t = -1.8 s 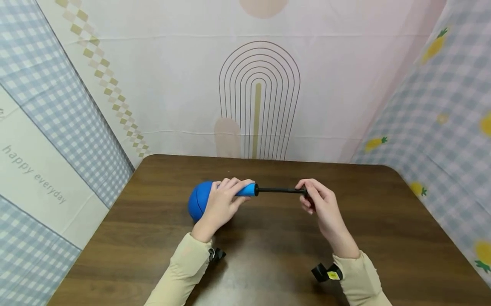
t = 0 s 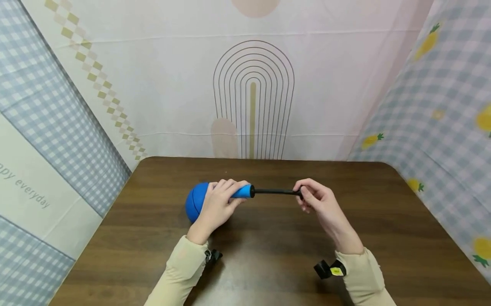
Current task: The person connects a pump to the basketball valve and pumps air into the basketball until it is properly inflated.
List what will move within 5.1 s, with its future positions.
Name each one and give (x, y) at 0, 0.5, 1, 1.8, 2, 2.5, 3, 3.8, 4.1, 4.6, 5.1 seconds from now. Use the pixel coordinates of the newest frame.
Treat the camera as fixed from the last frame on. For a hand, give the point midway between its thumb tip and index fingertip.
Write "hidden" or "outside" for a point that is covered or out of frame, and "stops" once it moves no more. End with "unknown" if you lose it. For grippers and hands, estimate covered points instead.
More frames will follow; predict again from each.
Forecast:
blue hand pump with black plunger: (240, 191) (250, 198) (242, 192) (242, 193) (240, 191) (248, 198) (243, 193) (243, 192) (251, 198) (244, 194) (253, 199)
left hand: (250, 192) (263, 200) (253, 193) (254, 194) (252, 193) (261, 199) (256, 193) (254, 192) (264, 198) (257, 194) (265, 200)
right hand: (297, 189) (274, 200) (297, 189) (297, 191) (299, 192) (276, 200) (296, 191) (299, 188) (280, 195) (294, 190) (278, 197)

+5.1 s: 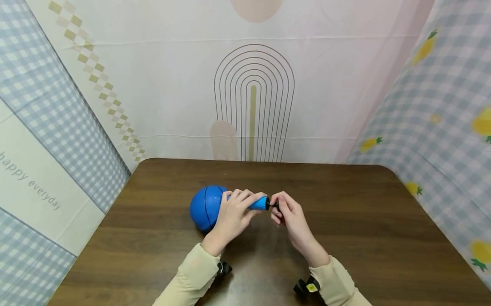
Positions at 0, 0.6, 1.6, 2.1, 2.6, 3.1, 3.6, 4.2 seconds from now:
small blue basketball: (210, 208) (204, 206) (213, 207) (217, 206) (227, 207) stops
blue hand pump with black plunger: (252, 201) (242, 194) (258, 204) (260, 203) (269, 203) (269, 201) (270, 201) (273, 202)
left hand: (265, 202) (253, 194) (261, 203) (243, 203) (248, 203) (247, 198) (247, 198) (250, 201)
right hand: (278, 199) (298, 189) (267, 204) (270, 204) (279, 201) (280, 201) (281, 201) (284, 201)

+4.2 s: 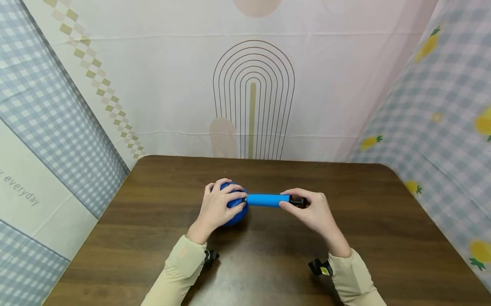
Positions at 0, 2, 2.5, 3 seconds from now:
blue hand pump with black plunger: (272, 201) (329, 192) (313, 214) hidden
right hand: (283, 200) (340, 195) (323, 215) unknown

